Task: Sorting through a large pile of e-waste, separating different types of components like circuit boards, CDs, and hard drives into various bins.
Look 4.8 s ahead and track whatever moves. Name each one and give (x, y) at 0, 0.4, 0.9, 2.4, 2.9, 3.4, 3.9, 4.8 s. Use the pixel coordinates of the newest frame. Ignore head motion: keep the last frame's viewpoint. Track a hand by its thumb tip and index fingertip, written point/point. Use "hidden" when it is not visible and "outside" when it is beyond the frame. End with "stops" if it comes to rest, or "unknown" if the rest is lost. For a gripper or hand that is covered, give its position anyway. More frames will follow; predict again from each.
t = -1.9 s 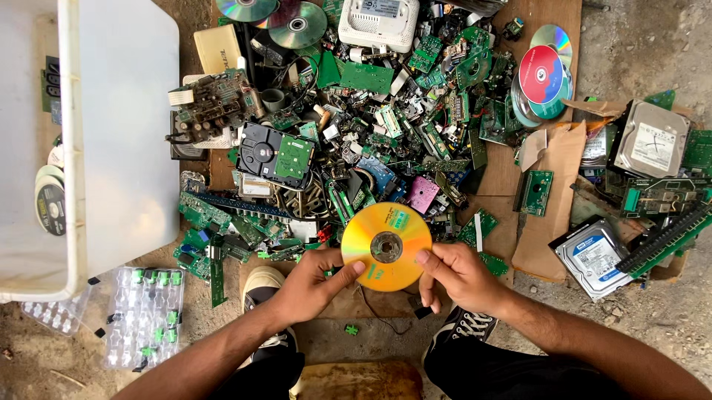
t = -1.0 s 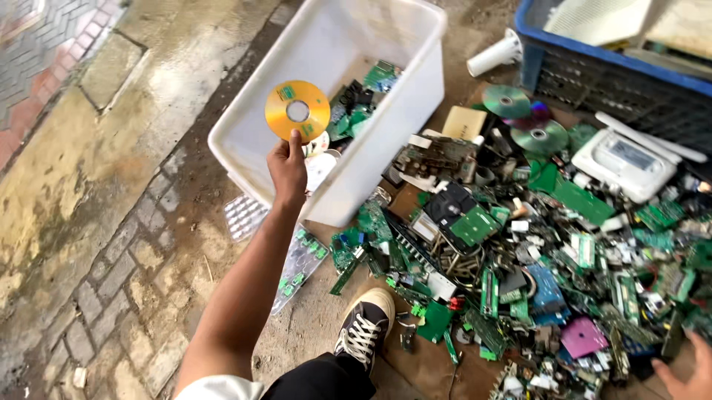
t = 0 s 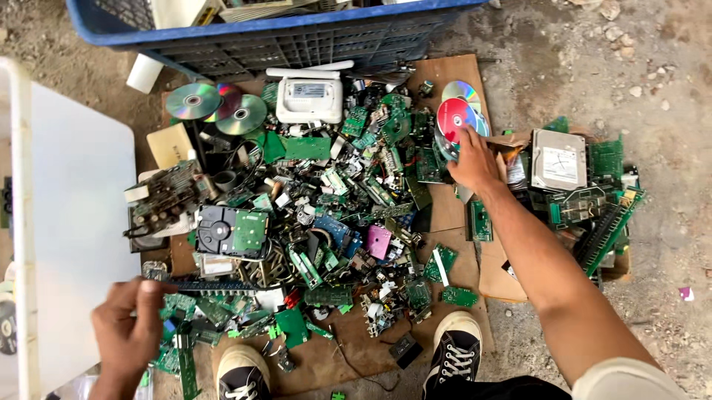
red and blue disc: (456, 119) (451, 123) (446, 160) (333, 320) outside outside (26, 317) (26, 317)
narrow dark circuit board: hidden hidden hidden hidden hidden hidden (411, 214) (325, 301)
left hand: (154, 283)/(177, 293) (195, 282)/(214, 294) (218, 286)/(237, 297) (309, 317)/(299, 337) outside outside (120, 277)/(103, 262) (290, 323)/(288, 286)
right hand: (451, 163)/(457, 129) (436, 151)/(451, 132) (456, 171)/(462, 171) (356, 283)/(347, 293) (431, 206)/(417, 207) (430, 204)/(421, 199) (409, 221)/(398, 199) (363, 295)/(370, 320)

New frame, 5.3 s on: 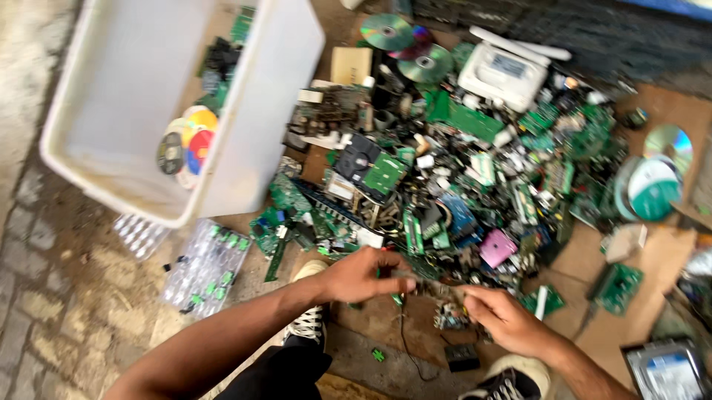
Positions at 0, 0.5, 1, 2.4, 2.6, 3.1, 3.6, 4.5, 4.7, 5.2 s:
narrow dark circuit board: (428, 278) (229, 87) hidden hidden hidden hidden hidden hidden hidden hidden
large hard drive with silver top and black underside: (370, 168) (370, 168) (370, 168) (427, 219) (425, 253) (546, 278) outside outside outside outside
left hand: (412, 285)/(408, 286) (207, 74)/(249, 101) (240, 80)/(240, 69) (381, 243)/(379, 225) (400, 245)/(406, 245) (411, 256)/(422, 261) (398, 247)/(407, 254) (400, 251)/(410, 259) (399, 255)/(409, 262) (393, 253)/(403, 260)
right hand: (464, 301)/(462, 318) (471, 273)/(457, 263) (455, 273)/(444, 262) (472, 224)/(456, 256) (461, 280)/(450, 301) (596, 330)/(578, 305) outside outside outside outside

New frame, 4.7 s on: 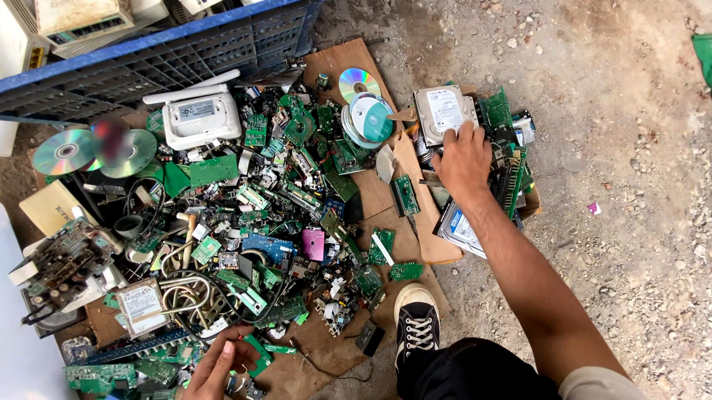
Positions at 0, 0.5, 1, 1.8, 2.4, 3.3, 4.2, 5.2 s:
large hard drive with silver top and black underside: (446, 114) (448, 114) (491, 119) stops
small silver laptop hard drive: (141, 307) (141, 307) (141, 307) (141, 307) (148, 307) (240, 329) (495, 161) (492, 169)
left hand: (229, 340)/(252, 331) (229, 340)/(251, 331) (226, 340)/(251, 329) (236, 355)/(243, 345) (183, 328)/(131, 309) (223, 352)/(228, 328) (248, 342)/(252, 325) (245, 365)/(253, 354)
right hand: (434, 157)/(453, 136) (427, 143)/(441, 120) (483, 149)/(500, 128) (327, 278)/(322, 276) (256, 335)/(258, 329) (257, 313)/(264, 316) (511, 171)/(507, 169) (293, 217)/(288, 203)

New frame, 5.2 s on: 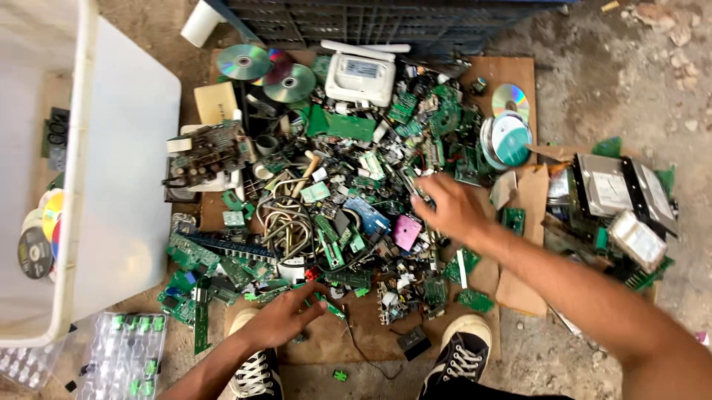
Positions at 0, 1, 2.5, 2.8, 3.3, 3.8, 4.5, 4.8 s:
white router with two antennas: (360, 78) (357, 75) (353, 259) (379, 293) (340, 211) outside outside outside
left hand: (326, 304)/(330, 298) (310, 299)/(316, 293) (275, 255)/(279, 224) (325, 321)/(347, 276) (302, 243)/(320, 224) (291, 220)/(307, 215) (314, 268)/(323, 268) (316, 272)/(324, 271)
right hand: (414, 197)/(415, 183) (364, 86)/(364, 80) (361, 237)/(352, 232) (368, 269)/(357, 260) (384, 249)/(381, 249) (427, 30)/(416, 44) (437, 157)/(433, 155) (473, 137)/(441, 102)

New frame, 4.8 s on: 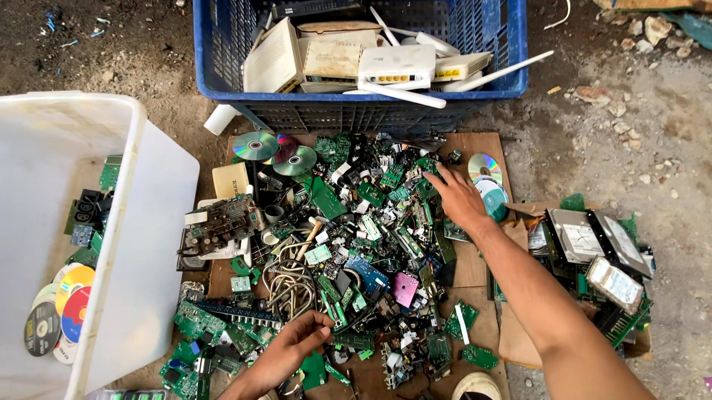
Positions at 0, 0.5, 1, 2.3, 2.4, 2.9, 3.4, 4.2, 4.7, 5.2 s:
small green circuit board: hidden hidden (353, 201) (219, 280) (169, 253) (77, 209) hidden hidden hidden hidden
large brown circuit board: (220, 223) (220, 223) (220, 223) (220, 223) (220, 223) (220, 223) (220, 223) (260, 258) (328, 316) (333, 313)
left hand: (326, 331)/(333, 329) (326, 326)/(332, 325) (327, 329)/(335, 324) (204, 285)/(227, 288) (157, 265)/(178, 259) (74, 212)/(47, 207) (264, 337)/(272, 331) (264, 336)/(272, 331) (291, 335)/(300, 345) (283, 326)/(297, 341)
right hand: (457, 200)/(426, 173) (411, 211)/(408, 215) (386, 217)/(356, 193) (334, 285)/(318, 274) (334, 286)/(319, 275) (326, 294)/(314, 285) (260, 256)/(257, 238) (267, 284)/(271, 238) (352, 345)/(328, 292) (348, 352)/(336, 267)

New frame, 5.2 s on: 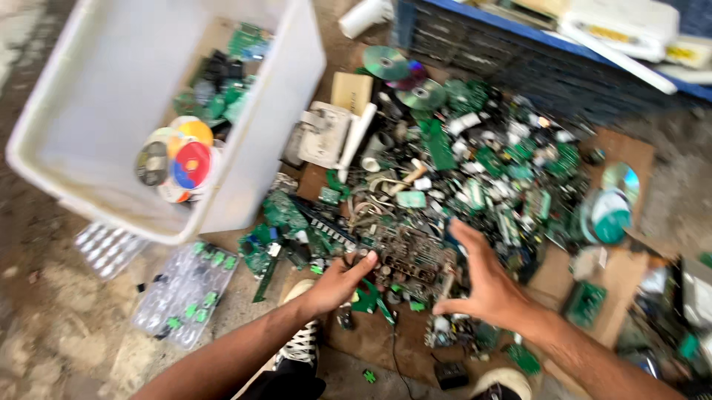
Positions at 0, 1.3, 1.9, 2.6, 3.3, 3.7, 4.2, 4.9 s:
large brown circuit board: (411, 260) (240, 68) stops
white router with folded antennas: (325, 134) (325, 134) (321, 132) (350, 200) (369, 204) (390, 244) (445, 208) outside
left hand: (377, 254)/(380, 272) (327, 219)/(335, 221) (339, 264)/(343, 265) (340, 239)/(317, 204) (355, 249)/(347, 211) (385, 245)/(373, 246) (391, 218)/(402, 212) (398, 239)/(407, 245)
right hand: (431, 303)/(452, 221) (431, 255)/(428, 233) (334, 174)/(335, 143) (379, 190)/(381, 189) (382, 232)/(385, 219) (419, 219)/(426, 184) (478, 232)/(457, 225) (595, 106)/(596, 87)

